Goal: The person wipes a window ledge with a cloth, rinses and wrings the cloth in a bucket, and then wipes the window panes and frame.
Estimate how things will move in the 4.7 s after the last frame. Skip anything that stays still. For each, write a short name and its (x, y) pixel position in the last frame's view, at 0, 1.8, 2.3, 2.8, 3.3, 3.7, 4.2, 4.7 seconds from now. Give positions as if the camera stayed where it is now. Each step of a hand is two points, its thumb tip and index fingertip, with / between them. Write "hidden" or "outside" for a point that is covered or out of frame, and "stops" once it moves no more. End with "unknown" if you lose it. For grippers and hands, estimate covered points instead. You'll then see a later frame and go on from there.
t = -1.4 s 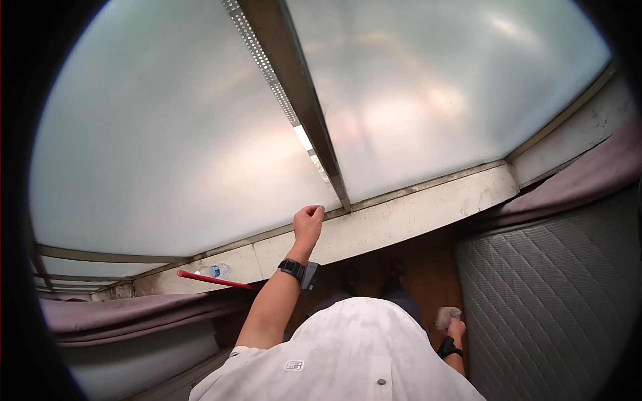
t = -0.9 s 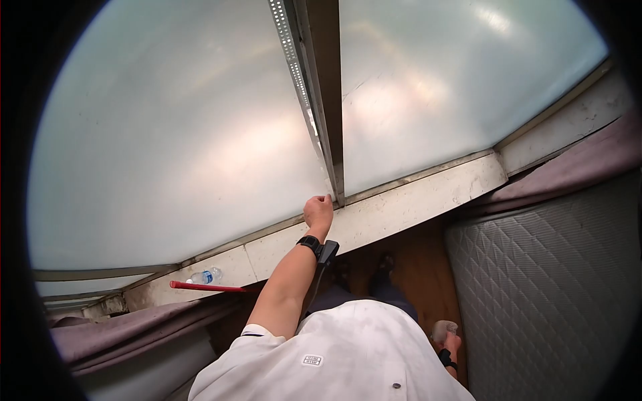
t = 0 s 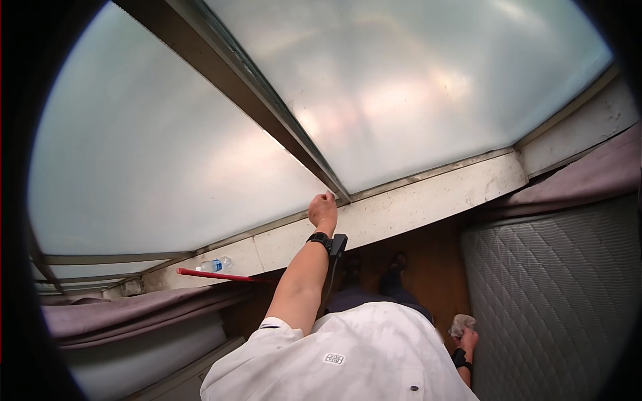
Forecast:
gray-brown cleaning cloth: (461, 324) (445, 315) (441, 316) (436, 316) (432, 319) (442, 326) (457, 321) (472, 313)
left hand: (329, 193)/(327, 199) (303, 267)/(301, 267) unknown
right hand: (464, 326)/(465, 325) (445, 316)/(447, 316) unknown

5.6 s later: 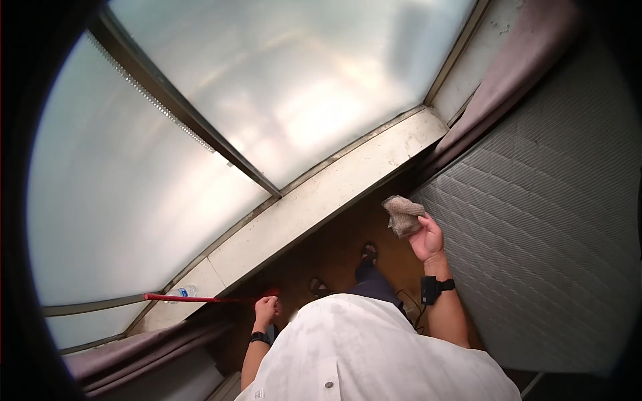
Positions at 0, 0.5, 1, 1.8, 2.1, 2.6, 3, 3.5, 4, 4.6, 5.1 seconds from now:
gray-brown cleaning cloth: (402, 215) (353, 210) (280, 170) (357, 138) (337, 150) (341, 143) (344, 137) (360, 133) (401, 100) (314, 130) (282, 174)
left hand: (275, 298)/(278, 300) (270, 339)/(271, 342) (276, 330)/(279, 333) (272, 302)/(274, 306) (268, 292)/(270, 297) (271, 293)/(273, 298) (274, 281)/(275, 285) (295, 221)/(292, 216) (338, 175)/(337, 166) (296, 195)/(296, 187) (268, 228)/(269, 221)
right hand: (419, 217)/(409, 203) (371, 203)/(356, 198) (304, 156)/(281, 162) (362, 128)/(350, 132) (356, 135)/(339, 139) (358, 129)/(346, 132) (353, 123)/(341, 131) (352, 125)/(344, 132) (389, 94)/(383, 105) (312, 128)/(312, 129) (297, 159)/(280, 167)

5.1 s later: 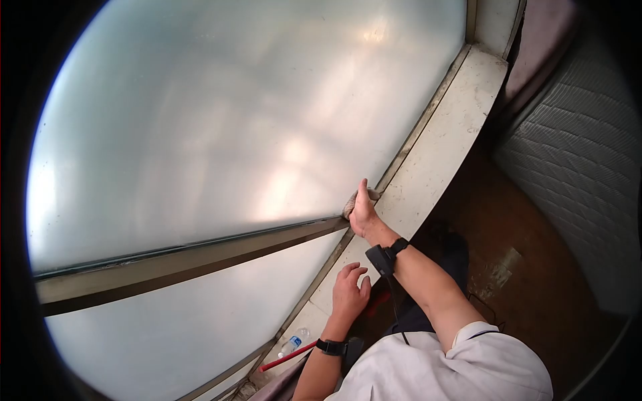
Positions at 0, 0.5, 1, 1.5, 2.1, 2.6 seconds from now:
gray-brown cleaning cloth: (356, 202) (332, 187) (382, 173) (300, 175) (199, 216) (44, 222)
left hand: (367, 278)/(365, 270) (358, 297)/(355, 289) (356, 297)/(354, 292) (351, 295)/(349, 290) (343, 304)/(341, 299) (341, 301)/(339, 296)
right hand: (366, 177)/(351, 194) (301, 210)/(316, 188) (397, 148)/(378, 151) (275, 239)/(287, 186) (210, 302)/(189, 226) (113, 323)/(72, 257)

